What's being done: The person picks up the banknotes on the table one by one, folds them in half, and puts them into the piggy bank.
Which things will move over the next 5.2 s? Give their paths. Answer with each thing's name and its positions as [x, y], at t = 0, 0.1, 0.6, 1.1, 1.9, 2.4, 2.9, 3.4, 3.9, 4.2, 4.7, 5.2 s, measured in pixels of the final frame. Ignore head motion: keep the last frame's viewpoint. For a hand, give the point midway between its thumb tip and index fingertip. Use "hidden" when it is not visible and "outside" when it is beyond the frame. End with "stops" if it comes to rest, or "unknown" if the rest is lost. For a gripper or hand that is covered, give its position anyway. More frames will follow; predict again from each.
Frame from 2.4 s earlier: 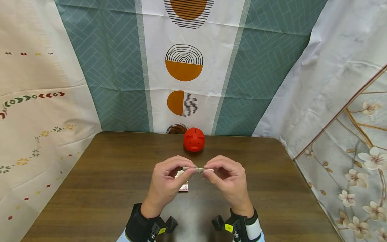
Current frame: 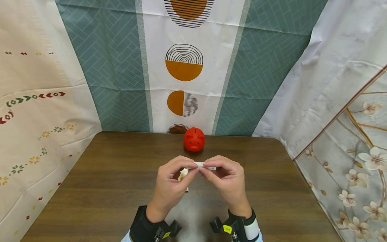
left hand: [197, 169] [197, 169] [195, 167] [190, 162] [189, 162] [191, 166] [191, 168] [195, 171] [198, 173] stops
right hand: [201, 169] [200, 169] [204, 166] [208, 163] [209, 164] [209, 166] [207, 167] [203, 172] [200, 174] [199, 173] [199, 171] [201, 168]

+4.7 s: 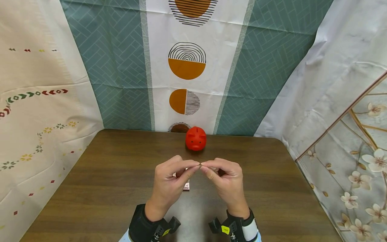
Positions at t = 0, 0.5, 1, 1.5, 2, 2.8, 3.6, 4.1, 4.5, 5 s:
pale banknote folded into a strip: [200, 165] [204, 165] [203, 166] [202, 166] [201, 165] [200, 150] [196, 125] stops
left hand: [197, 168] [200, 169] [198, 168] [195, 165] [194, 164] [190, 152] [192, 135] stops
right hand: [200, 169] [203, 166] [203, 167] [204, 167] [206, 165] [204, 151] [198, 124] [198, 120] [202, 119] [200, 121]

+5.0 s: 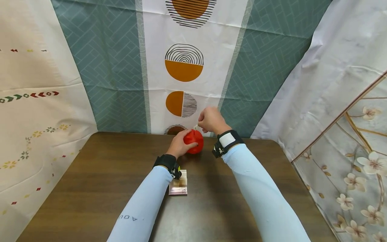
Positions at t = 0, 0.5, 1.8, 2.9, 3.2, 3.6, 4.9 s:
left hand: [192, 137] [192, 137] [191, 137] [192, 137] [192, 137] [192, 137] [177, 172]
right hand: [197, 124] [197, 128] [191, 130] [191, 133] [190, 134] [192, 136] [184, 168]

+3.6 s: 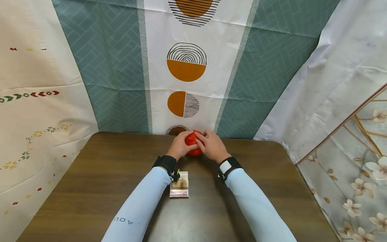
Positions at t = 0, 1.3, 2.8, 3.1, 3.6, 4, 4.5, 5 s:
pink and brown 20 banknote: [180, 184] [180, 184] [181, 176] [184, 167] [192, 160] [195, 156] [199, 158] [201, 162]
left hand: [194, 138] [179, 174] [175, 175] [179, 168] [186, 158] [182, 155] [178, 161] [179, 164]
right hand: [194, 138] [185, 171] [185, 171] [186, 163] [190, 153] [204, 154] [214, 159] [219, 161]

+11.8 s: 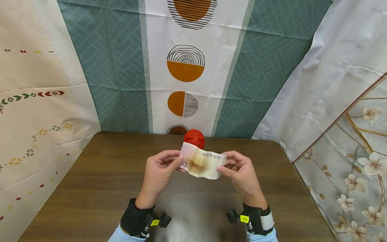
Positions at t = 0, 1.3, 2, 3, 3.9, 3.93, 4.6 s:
pink and brown 20 banknote: [202, 162] [200, 158] [197, 167] [199, 180] [198, 179] stops
left hand: [181, 157] [189, 160] [188, 164] [196, 170] [194, 168] stops
right hand: [217, 163] [211, 159] [204, 167] [198, 171] [199, 168] [199, 168] [203, 166]

